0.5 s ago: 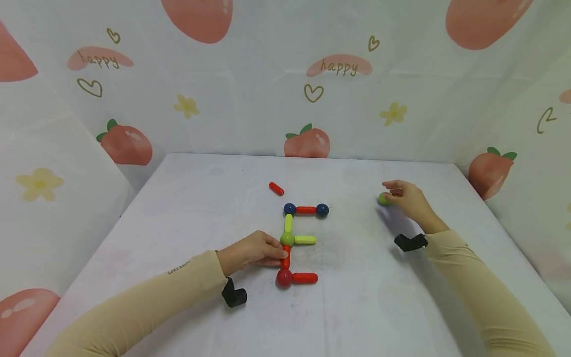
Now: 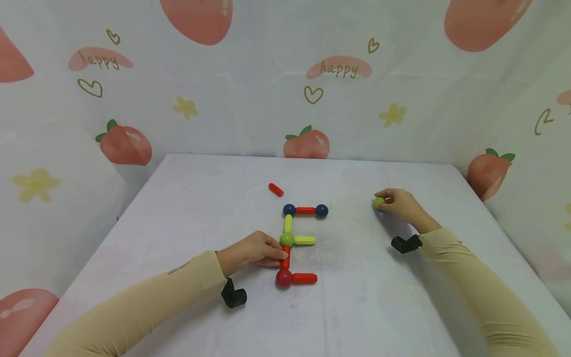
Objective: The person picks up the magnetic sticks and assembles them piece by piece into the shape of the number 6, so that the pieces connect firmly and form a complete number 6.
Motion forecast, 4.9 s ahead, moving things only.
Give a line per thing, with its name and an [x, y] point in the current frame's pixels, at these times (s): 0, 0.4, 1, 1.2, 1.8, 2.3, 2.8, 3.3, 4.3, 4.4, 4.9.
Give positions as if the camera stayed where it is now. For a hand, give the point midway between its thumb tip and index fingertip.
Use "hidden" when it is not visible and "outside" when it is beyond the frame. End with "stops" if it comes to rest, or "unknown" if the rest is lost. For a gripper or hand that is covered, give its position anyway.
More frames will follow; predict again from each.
green magnetic ball: [378, 203] [376, 201] [364, 194] [356, 198] [336, 217] [325, 234] stops
left hand: [284, 256] [283, 256] [283, 256] [283, 255] [283, 256] [283, 256] [283, 256] [283, 256] [277, 235] [281, 234] [285, 240]
right hand: [375, 201] [373, 199] [359, 192] [352, 196] [331, 217] [321, 235] [317, 239] stops

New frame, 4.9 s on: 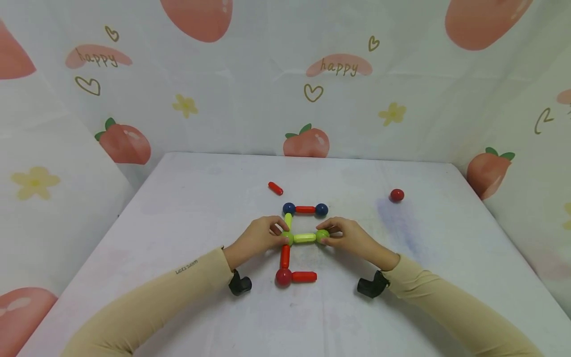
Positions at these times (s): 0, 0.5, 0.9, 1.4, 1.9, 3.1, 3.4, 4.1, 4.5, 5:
right hand: [316, 237] [316, 238] [316, 240] [316, 241] [316, 241] [300, 189] [278, 169] [272, 184] [272, 188] [273, 181]

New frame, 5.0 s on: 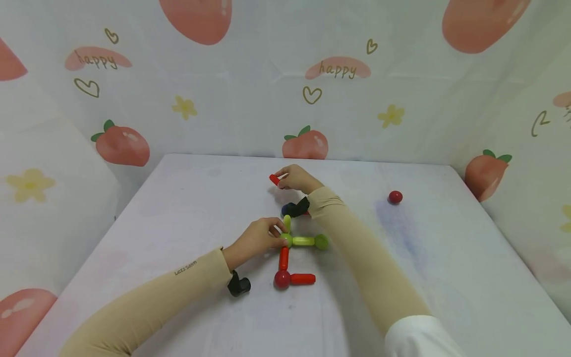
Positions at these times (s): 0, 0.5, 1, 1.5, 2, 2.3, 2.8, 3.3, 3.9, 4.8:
red magnetic stick: [276, 180] [291, 168] [309, 183] [326, 211] [329, 237] [327, 249] [326, 260] stops
right hand: [273, 182] [287, 166] [306, 181] [321, 207] [324, 234] [323, 245] [323, 258] stops

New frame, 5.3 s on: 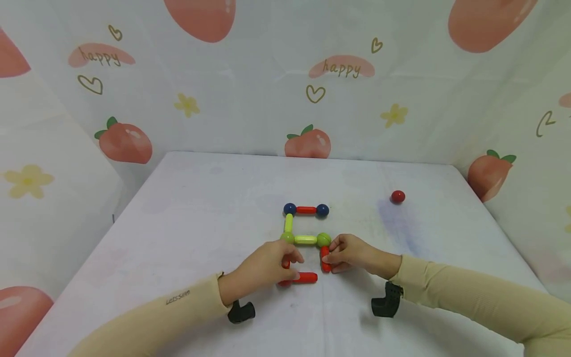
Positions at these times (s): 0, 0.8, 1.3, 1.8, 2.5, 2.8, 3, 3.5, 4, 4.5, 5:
red magnetic ball: [398, 196] [398, 196] [398, 196] [398, 196] [398, 196] [398, 198] [398, 197] [396, 188] [380, 180] [354, 197] [335, 233]
right hand: [324, 257] [325, 257] [347, 220] [380, 169] [393, 186] [394, 194] [394, 196] [391, 187] [377, 179] [351, 198] [331, 235]

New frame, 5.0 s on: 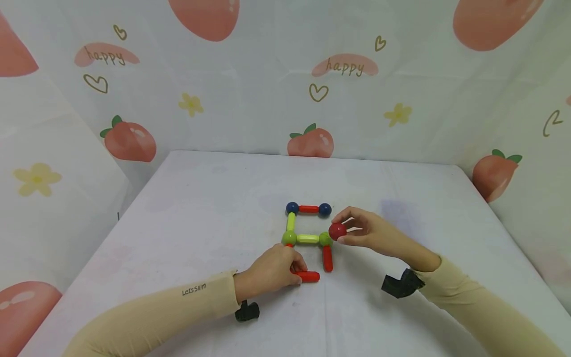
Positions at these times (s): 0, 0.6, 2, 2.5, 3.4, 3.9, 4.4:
red magnetic ball: [337, 232] [331, 267] [327, 277] stops
right hand: [333, 234] [326, 269] [331, 256] [326, 259] stops

